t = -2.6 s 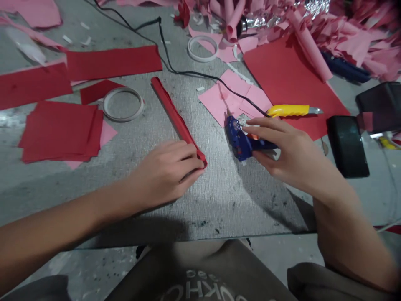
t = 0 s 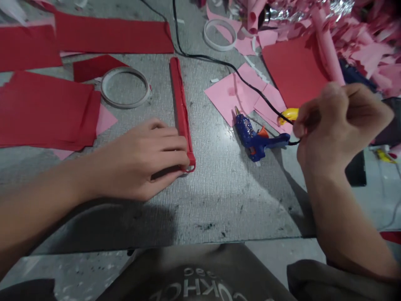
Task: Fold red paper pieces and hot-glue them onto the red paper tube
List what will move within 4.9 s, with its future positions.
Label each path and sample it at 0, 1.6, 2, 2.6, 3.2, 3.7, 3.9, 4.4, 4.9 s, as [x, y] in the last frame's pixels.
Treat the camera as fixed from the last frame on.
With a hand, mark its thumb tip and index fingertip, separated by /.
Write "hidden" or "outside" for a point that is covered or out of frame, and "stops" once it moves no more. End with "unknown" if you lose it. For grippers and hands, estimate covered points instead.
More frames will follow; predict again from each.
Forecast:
red paper tube: [182, 113] [179, 124] stops
glue-stained pink paper square: [230, 97] [230, 97] [208, 81] hidden hidden [266, 105] [241, 59] [273, 35] [257, 51]
left hand: [186, 169]/[188, 170] [319, 126]/[320, 121] unknown

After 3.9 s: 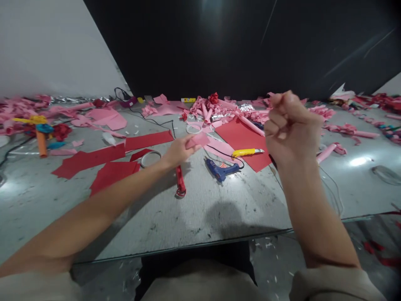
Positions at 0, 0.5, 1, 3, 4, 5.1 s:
red paper tube: [179, 176] [179, 176] [179, 176] [179, 176] [169, 165] [172, 165]
glue-stained pink paper square: [199, 140] [213, 126] [209, 135] stops
left hand: [201, 147]/[201, 141] [217, 136]/[213, 121] [225, 145]/[229, 137] [153, 287]/[156, 293] [181, 195]/[191, 187] [181, 196]/[184, 199]
right hand: [280, 90]/[283, 104] [263, 113]/[265, 118] [266, 131]/[242, 127] [187, 199]/[192, 193] [197, 193]/[190, 197] [190, 195]/[193, 200]

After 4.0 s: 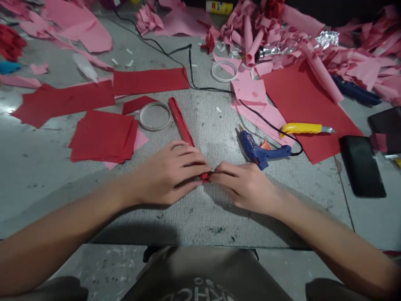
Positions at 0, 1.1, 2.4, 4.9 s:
left hand: [200, 181]/[215, 173] [200, 183]/[203, 186] [200, 181]/[205, 186] [203, 178]/[199, 186]
right hand: [223, 180]/[210, 182] [212, 182]/[215, 191] [231, 175]/[220, 174] unknown

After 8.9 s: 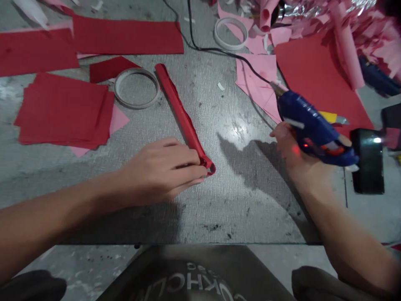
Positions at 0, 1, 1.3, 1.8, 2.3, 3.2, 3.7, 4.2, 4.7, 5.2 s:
blue hot glue gun: [312, 127] [275, 149] [274, 151] [269, 152] [267, 153] [266, 154] [266, 153] [267, 154] [267, 154] [259, 148]
red paper tube: [184, 118] [183, 116] [183, 116] [185, 115] [186, 114] [215, 109] [214, 109] [199, 109] stops
left hand: [201, 178]/[205, 174] [205, 174]/[204, 172] [206, 173]/[206, 171] [206, 173]/[209, 167] [207, 172]/[205, 163] [205, 167]/[205, 168] [204, 168]/[202, 168] [203, 168]/[202, 169] [203, 167]/[202, 169] [203, 167]/[204, 166]
right hand: [275, 129]/[274, 137] [250, 151]/[257, 151] [251, 151]/[257, 153] [252, 154]/[257, 154] [249, 155]/[254, 152] [251, 156]/[256, 154] [250, 157]/[257, 154] [251, 156]/[256, 155] [250, 157]/[257, 156] [253, 153]/[253, 150]

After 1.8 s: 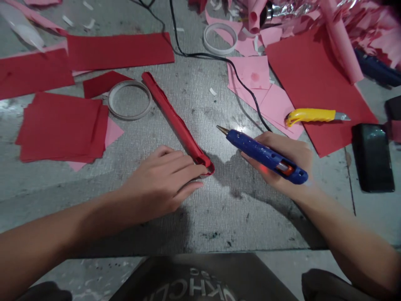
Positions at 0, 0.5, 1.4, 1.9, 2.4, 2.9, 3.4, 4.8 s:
blue hot glue gun: [264, 156] [263, 156] [262, 157] [262, 157] [263, 157] [263, 158] [254, 152] [247, 141]
red paper tube: [177, 123] [177, 123] [207, 115] [206, 115] [191, 116] [192, 116] [192, 115] [187, 121]
right hand: [247, 158]/[252, 158] [245, 160]/[250, 157] [247, 160]/[251, 158] [246, 161]/[252, 158] [246, 160]/[251, 160] [246, 161]/[252, 160] [248, 157]/[248, 154] [205, 184]/[208, 176]

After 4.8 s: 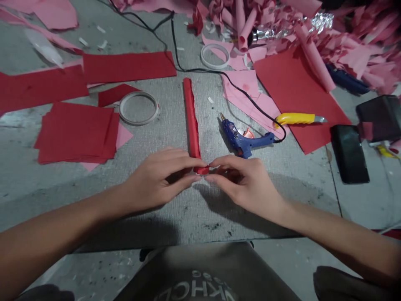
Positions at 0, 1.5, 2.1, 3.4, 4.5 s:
left hand: [200, 176]/[208, 167] [191, 159]/[196, 155] [197, 176]/[202, 169] [197, 178]/[192, 185] [195, 179]/[192, 182]
right hand: [208, 178]/[210, 171] [203, 188]/[203, 184] [205, 184]/[203, 182] [207, 184]/[205, 189] [210, 189]/[213, 185]

